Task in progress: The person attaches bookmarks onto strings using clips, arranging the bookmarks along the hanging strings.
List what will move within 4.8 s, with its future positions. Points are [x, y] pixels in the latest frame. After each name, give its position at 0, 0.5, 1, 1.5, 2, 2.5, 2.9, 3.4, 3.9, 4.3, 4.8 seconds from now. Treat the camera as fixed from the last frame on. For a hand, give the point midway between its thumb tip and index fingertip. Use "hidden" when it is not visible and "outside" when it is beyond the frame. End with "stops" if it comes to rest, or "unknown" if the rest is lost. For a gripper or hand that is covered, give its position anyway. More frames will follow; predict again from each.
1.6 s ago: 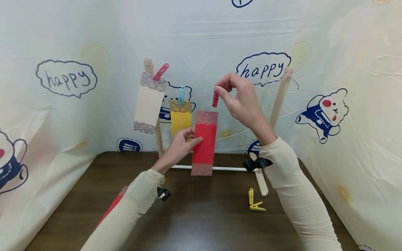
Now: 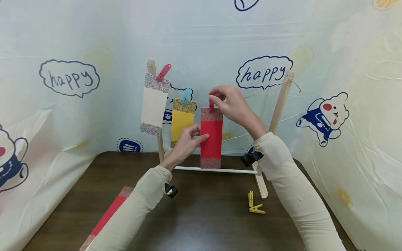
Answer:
left hand: [202, 134] [201, 134] [197, 135] [186, 146] [179, 155] [171, 164] [164, 171] [154, 182] [143, 190] [135, 196] [116, 208]
right hand: [203, 97] [205, 97] [211, 99] [222, 125] [229, 138] [233, 150] [236, 158] [242, 170] [251, 185] [260, 194] [264, 200]

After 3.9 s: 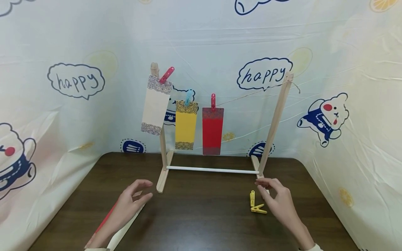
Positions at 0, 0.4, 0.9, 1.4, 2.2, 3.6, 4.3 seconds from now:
cream bookmark with patterned ends: [122, 231] [122, 231] [122, 231] [125, 223] [129, 221] [155, 217] [170, 221]
left hand: [146, 189] [138, 195] [120, 206] [119, 211] [122, 215] [146, 205] [162, 208]
right hand: [252, 185] [261, 193] [265, 200] [261, 203] [257, 205] [259, 205] [261, 204]

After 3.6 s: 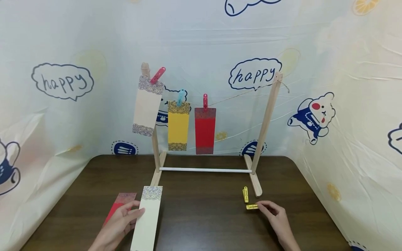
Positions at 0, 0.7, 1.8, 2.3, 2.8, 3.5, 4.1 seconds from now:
cream bookmark with patterned ends: [148, 220] [164, 222] [188, 206] [197, 190] [211, 172] [223, 154] [231, 140]
yellow plastic clip: [252, 207] [254, 205] [270, 175] [269, 161] [265, 146] [255, 119] [242, 96]
left hand: [139, 208] [156, 210] [178, 191] [188, 177] [203, 160] [213, 142] [220, 129]
right hand: [252, 203] [254, 202] [266, 170] [263, 158] [261, 142] [251, 115] [237, 91]

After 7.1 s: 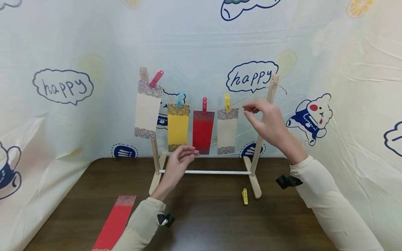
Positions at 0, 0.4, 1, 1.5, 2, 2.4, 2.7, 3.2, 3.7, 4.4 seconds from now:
red bookmark with patterned ends: [115, 224] [115, 224] [115, 224] [115, 224] [115, 224] [115, 224] [115, 224] [115, 224] [123, 219] [120, 224]
left hand: [188, 152] [173, 155] [162, 168] [150, 179] [138, 188] [128, 196] [122, 200] [110, 209] [110, 217] [111, 228]
right hand: [239, 109] [247, 122] [246, 153] [244, 172] [243, 184] [242, 194] [237, 199] [237, 199] [235, 199] [234, 202]

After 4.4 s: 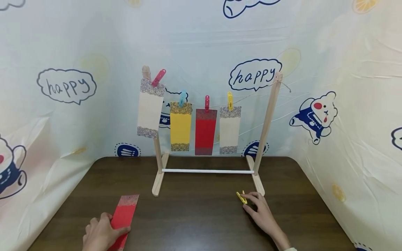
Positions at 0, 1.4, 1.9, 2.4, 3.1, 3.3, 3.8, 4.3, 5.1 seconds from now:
red bookmark with patterned ends: [123, 222] [124, 220] [135, 222] [150, 218] [183, 216] [189, 215] [195, 211] [197, 206] [221, 185]
yellow plastic clip: [242, 198] [248, 199] [253, 202] [254, 202] [261, 190] [264, 187] [269, 179] [274, 171] [280, 144]
left hand: [114, 226] [131, 210] [137, 210] [145, 211] [165, 207] [169, 203] [178, 199] [184, 197] [209, 181]
right hand: [236, 201] [243, 197] [245, 196] [246, 195] [257, 185] [260, 181] [266, 171] [271, 161] [277, 140]

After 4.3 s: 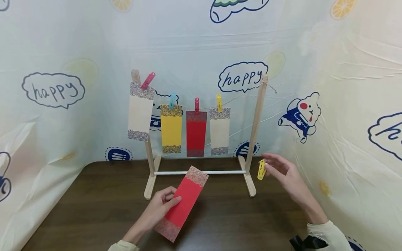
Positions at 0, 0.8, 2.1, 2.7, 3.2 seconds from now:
red bookmark with patterned ends: [183, 204] [210, 184] [244, 148] [251, 129] [250, 123]
yellow plastic clip: [262, 169] [266, 143] [261, 104] [251, 91] [244, 85]
left hand: [176, 198] [200, 181] [233, 148] [241, 132] [240, 125]
right hand: [259, 160] [265, 139] [259, 100] [246, 84] [239, 77]

